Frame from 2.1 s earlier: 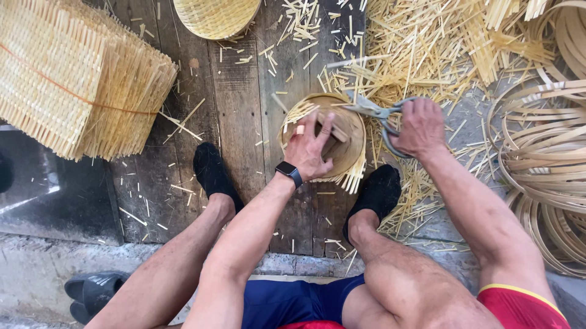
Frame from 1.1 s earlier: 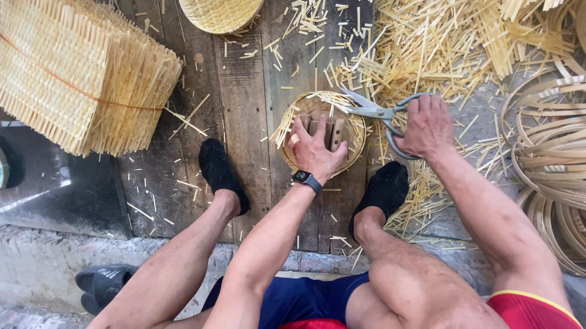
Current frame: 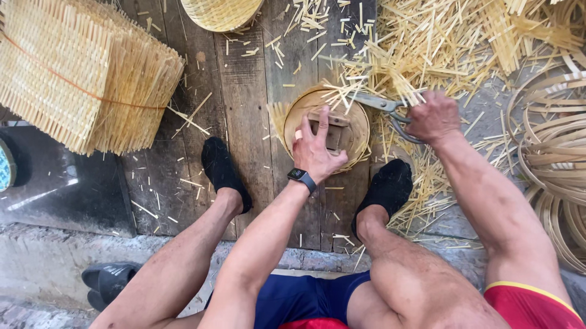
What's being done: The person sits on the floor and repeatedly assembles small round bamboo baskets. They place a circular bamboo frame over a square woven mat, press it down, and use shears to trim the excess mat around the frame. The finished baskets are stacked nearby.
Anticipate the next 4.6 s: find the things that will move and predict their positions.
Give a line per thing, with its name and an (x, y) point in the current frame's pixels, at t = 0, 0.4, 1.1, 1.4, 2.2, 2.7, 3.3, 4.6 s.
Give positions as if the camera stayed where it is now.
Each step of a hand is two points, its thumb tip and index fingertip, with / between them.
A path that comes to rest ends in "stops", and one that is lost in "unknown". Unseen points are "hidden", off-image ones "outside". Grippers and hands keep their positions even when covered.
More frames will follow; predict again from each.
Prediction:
large metal shears: (390, 106) (393, 105) (378, 101) (380, 100) (445, 72) (466, 86) (446, 83) (447, 84)
left hand: (344, 154)/(323, 105) (331, 165)/(348, 117) (346, 152)/(339, 119) (335, 162)/(344, 129) (341, 123)/(335, 95) (354, 67)/(307, 45) (337, 84)/(332, 83) (298, 120)/(294, 117)
right hand: (397, 113)/(415, 102) (411, 105)/(425, 106) (408, 117)/(414, 102) (399, 112)/(418, 99) (428, 96)/(448, 102) (464, 99)/(476, 92) (433, 114)/(458, 98) (376, 139)/(378, 139)

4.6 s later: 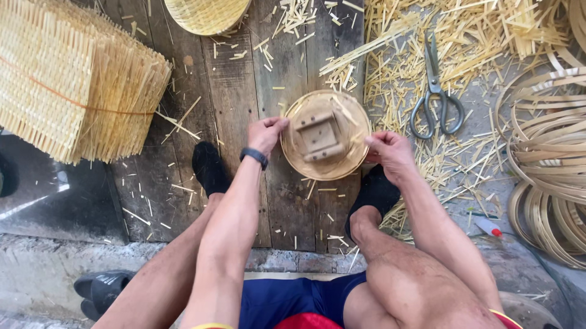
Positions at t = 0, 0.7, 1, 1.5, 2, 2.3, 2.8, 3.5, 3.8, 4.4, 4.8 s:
round wooden mold with handle: (324, 135) (319, 127) (328, 126) (377, 123) (431, 128) (433, 126) (433, 128) (407, 110) (374, 113) (358, 123) (323, 125)
round woven bamboo basket: (324, 135) (319, 127) (316, 114) (305, 126) (290, 124) (280, 95) outside outside outside outside outside
left hand: (285, 123)/(282, 120) (298, 153)/(300, 149) (301, 139)/(294, 121) (262, 103)/(271, 124) (334, 141)/(320, 123) (285, 143)/(292, 129) (221, 37)/(226, 23) (217, 36)/(224, 24) (219, 36)/(224, 24) (221, 32)/(226, 19) (283, 93)/(295, 102)
right hand: (365, 141)/(366, 140) (351, 144)/(364, 135) (316, 162)/(352, 108) (381, 146)/(404, 98) (413, 137)/(460, 107) (415, 135)/(462, 105) (414, 139)/(463, 107) (396, 134)/(447, 97) (367, 142)/(412, 94) (361, 144)/(391, 99) (373, 109)/(360, 112)

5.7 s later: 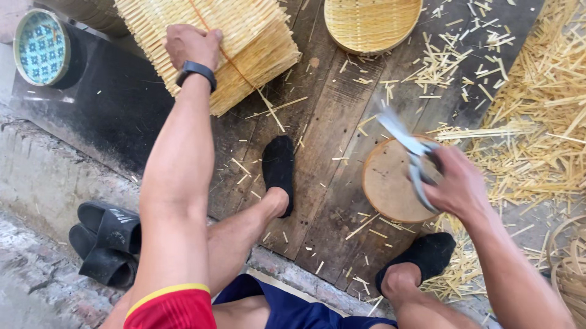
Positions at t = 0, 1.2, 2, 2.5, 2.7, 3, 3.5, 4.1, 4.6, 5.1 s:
large metal shears: (415, 151) (503, 215) (490, 237) (501, 233) (502, 229) (502, 221) (502, 237) stops
square woven bamboo mat: (201, 32) (201, 32) (201, 32) (192, 27) (181, 22) (197, 33) (174, 11) (414, 172) (412, 164) (421, 176)
right hand: (411, 175)/(430, 159) (480, 233)/(504, 242) (465, 247)/(478, 259) (479, 248)/(498, 256) (486, 245)/(507, 251) (478, 227)/(491, 227) (464, 236)/(473, 233) (448, 197)/(450, 191) (442, 190)/(448, 184) outside

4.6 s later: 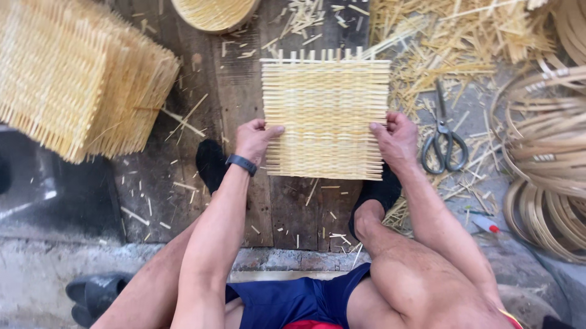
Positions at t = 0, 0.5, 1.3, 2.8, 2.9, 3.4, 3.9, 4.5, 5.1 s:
thin bamboo hoop: hidden outside outside (335, 131) (332, 131) (321, 120) (334, 122) stops
left hand: (281, 129)/(275, 124) (270, 114)/(255, 105) (441, 134)/(450, 92) (266, 83)/(261, 112) (262, 86)/(260, 114) (242, 99)/(256, 109) (288, 122)/(283, 115) (290, 117)/(283, 113) (290, 116)/(284, 113)
right hand: (371, 127)/(377, 117) outside (517, 120)/(549, 109) (423, 76)/(437, 119) (418, 79)/(426, 118) (388, 99)/(386, 107) (382, 124)/(387, 118) stops

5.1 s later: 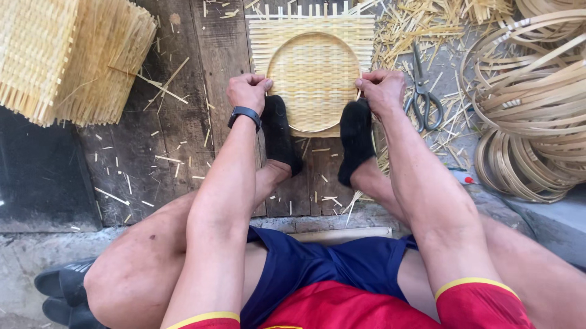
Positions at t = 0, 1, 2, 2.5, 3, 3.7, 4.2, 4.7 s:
large metal shears: (419, 88) (419, 88) (419, 88) (419, 88) (418, 92) (417, 96) (413, 80) (383, 86)
square woven bamboo mat: (312, 73) (319, 57) (319, 77) (315, 78) (315, 86) stops
left hand: (270, 81)/(263, 78) (314, 39)/(311, 32) (315, 34)/(303, 51) (285, 38)/(285, 47) (295, 45)/(292, 47) (299, 115)/(288, 98) (330, 101)/(305, 56) (333, 108)/(311, 54)
right hand: (359, 83)/(364, 78) (303, 127)/(299, 93) (337, 38)/(338, 57) (287, 27)/(301, 46) outside/(354, 7) (410, 132)/(429, 116) (394, 99)/(397, 104) (369, 104)/(389, 105)

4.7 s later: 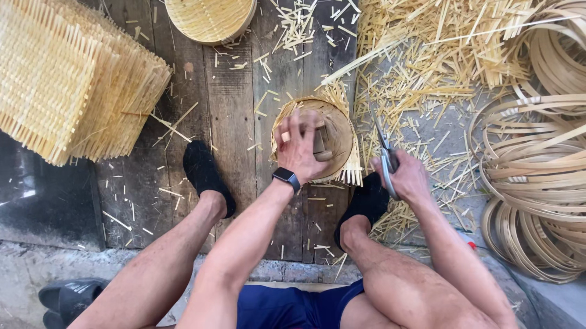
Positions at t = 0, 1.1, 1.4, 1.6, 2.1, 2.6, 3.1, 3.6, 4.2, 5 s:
large metal shears: (385, 151) (380, 124) (396, 127) (396, 123) (391, 146) (376, 132) (380, 128) (396, 141) (368, 123) (361, 126)
round wooden mold with handle: (316, 140) (327, 140) (325, 140) (331, 149) (327, 149) (325, 145) (325, 145) (325, 146) (325, 148) (319, 151)
square woven bamboo mat: (318, 139) (325, 143) (322, 140) (329, 147) (327, 147) (324, 144) (325, 143) (323, 144) (323, 147) (319, 151)
thin bamboo hoop: (314, 140) (325, 141) (323, 140) (330, 149) (326, 150) (324, 146) (324, 145) (324, 146) (324, 148) (319, 151)
left hand: (332, 164)/(312, 111) (335, 167)/(339, 118) (348, 145)/(311, 109) (343, 165)/(340, 121) (349, 164)/(337, 131) (352, 152)/(332, 122) (343, 165)/(340, 132) (335, 170)/(321, 125) (323, 175)/(324, 122) (326, 175)/(319, 124)
right hand: (370, 164)/(393, 165) (396, 130)/(407, 128) (399, 144)/(421, 129) (388, 139)/(405, 135) (378, 161)/(395, 169) (382, 149)/(402, 145) (393, 134)/(406, 128) (394, 135)/(410, 126) (383, 137)/(400, 119) (377, 136)/(395, 124)

